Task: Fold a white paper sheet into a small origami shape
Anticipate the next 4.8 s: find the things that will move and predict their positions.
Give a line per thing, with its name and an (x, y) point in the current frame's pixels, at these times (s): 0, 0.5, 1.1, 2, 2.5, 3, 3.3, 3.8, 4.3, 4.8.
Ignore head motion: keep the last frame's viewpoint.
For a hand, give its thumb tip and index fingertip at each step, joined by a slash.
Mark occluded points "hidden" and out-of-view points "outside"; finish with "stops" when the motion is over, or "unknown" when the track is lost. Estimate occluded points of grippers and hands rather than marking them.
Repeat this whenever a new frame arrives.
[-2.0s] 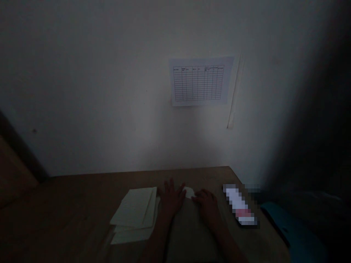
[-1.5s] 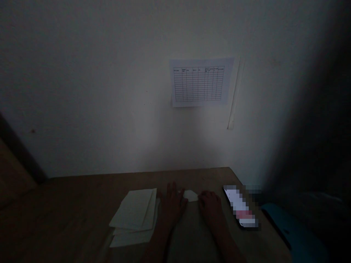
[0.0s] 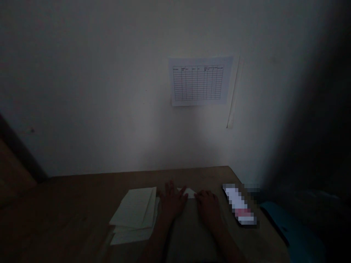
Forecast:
left hand: (187, 195)/(183, 185) (183, 193)/(180, 184) (182, 192)/(178, 182) (190, 198)/(190, 188) (185, 195)/(182, 185) (180, 194)/(176, 184) (179, 193)/(174, 181) (190, 197)/(189, 188) (185, 195)/(183, 187) (180, 194)/(179, 187)

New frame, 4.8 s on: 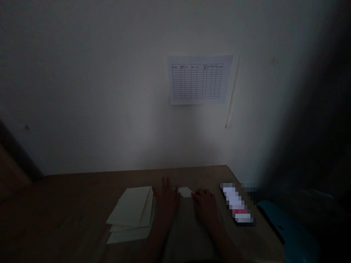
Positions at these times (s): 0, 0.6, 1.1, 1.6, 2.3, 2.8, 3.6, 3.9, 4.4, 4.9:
folded white origami paper: (185, 192) (185, 192) (185, 192) (185, 191) (185, 192) (186, 197) (194, 185) (190, 191) (190, 196) (190, 197)
left hand: (179, 193)/(177, 186) (174, 190)/(168, 181) (189, 199)/(189, 189) (181, 196)/(181, 186) (176, 192)/(172, 184) (177, 194)/(177, 191) (175, 190)/(175, 181) (180, 196)/(182, 187) (186, 202)/(188, 193) (186, 204)/(188, 195)

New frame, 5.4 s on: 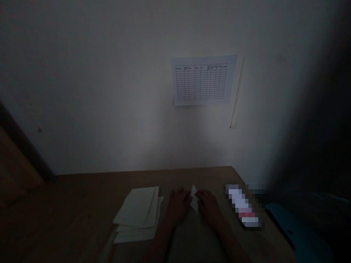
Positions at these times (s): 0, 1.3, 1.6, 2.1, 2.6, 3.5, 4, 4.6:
left hand: (191, 199)/(192, 194) (190, 205)/(192, 203) (194, 208)/(192, 204) (193, 206)/(192, 204) (193, 209)/(192, 203) (192, 207)/(191, 202) (192, 210)/(192, 195) (188, 204)/(191, 198)
right hand: (201, 202)/(195, 195) (204, 205)/(196, 201) (204, 207)/(196, 201) (202, 210)/(195, 203) (201, 206)/(197, 206) (200, 206)/(196, 206) (201, 203)/(196, 202) (201, 204)/(196, 195)

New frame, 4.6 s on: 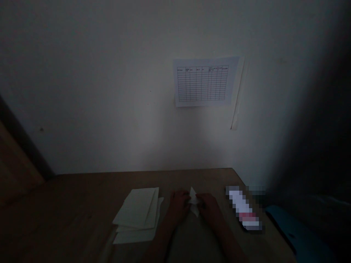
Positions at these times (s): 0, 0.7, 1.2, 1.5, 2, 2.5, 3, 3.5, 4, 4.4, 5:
left hand: (188, 206)/(191, 199) (189, 202)/(192, 199) (191, 199)/(191, 198) (191, 199)/(191, 198) (189, 201)/(190, 196) (192, 201)/(191, 197) (191, 202)/(191, 196) (193, 201)/(191, 197) (189, 201)/(190, 197) (190, 203)/(191, 198) (191, 210)/(190, 196)
right hand: (201, 206)/(196, 196) (200, 201)/(197, 199) (199, 199)/(196, 195) (197, 199)/(196, 196) (201, 201)/(197, 193) (200, 200)/(197, 196) (201, 203)/(196, 192) (199, 199)/(196, 196) (201, 202)/(196, 196) stops

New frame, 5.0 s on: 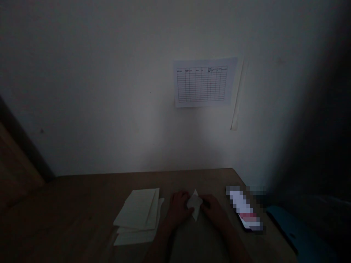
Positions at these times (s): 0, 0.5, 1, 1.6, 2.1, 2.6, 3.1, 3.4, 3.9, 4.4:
folded white origami paper: (195, 205) (195, 204) (194, 204) (195, 204) (194, 204) (194, 205) (195, 206) (193, 210) stops
left hand: (192, 211)/(191, 197) (192, 211)/(191, 197) (197, 218)/(192, 197) (197, 217)/(192, 196) (197, 218)/(192, 196) (197, 221)/(192, 197) (196, 221)/(193, 198) (192, 199)/(192, 198) stops
right hand: (202, 205)/(199, 198) (200, 206)/(197, 197) (200, 206)/(198, 198) (202, 203)/(198, 196) (201, 200)/(197, 199) (200, 201)/(197, 202) (201, 202)/(200, 204) (197, 205)/(197, 206) (196, 201)/(195, 203) (195, 202)/(196, 207)

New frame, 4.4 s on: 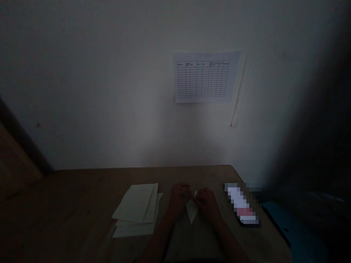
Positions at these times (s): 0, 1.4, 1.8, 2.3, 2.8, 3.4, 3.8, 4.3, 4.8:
left hand: (191, 194)/(192, 194) (191, 195)/(192, 195) (191, 192)/(191, 192) (184, 191)/(185, 189) (186, 200)/(188, 196) stops
right hand: (193, 198)/(194, 203) (196, 200)/(196, 201) (197, 198)/(196, 200) (203, 197)/(201, 198) (201, 198)/(200, 198) (200, 198)/(197, 199) stops

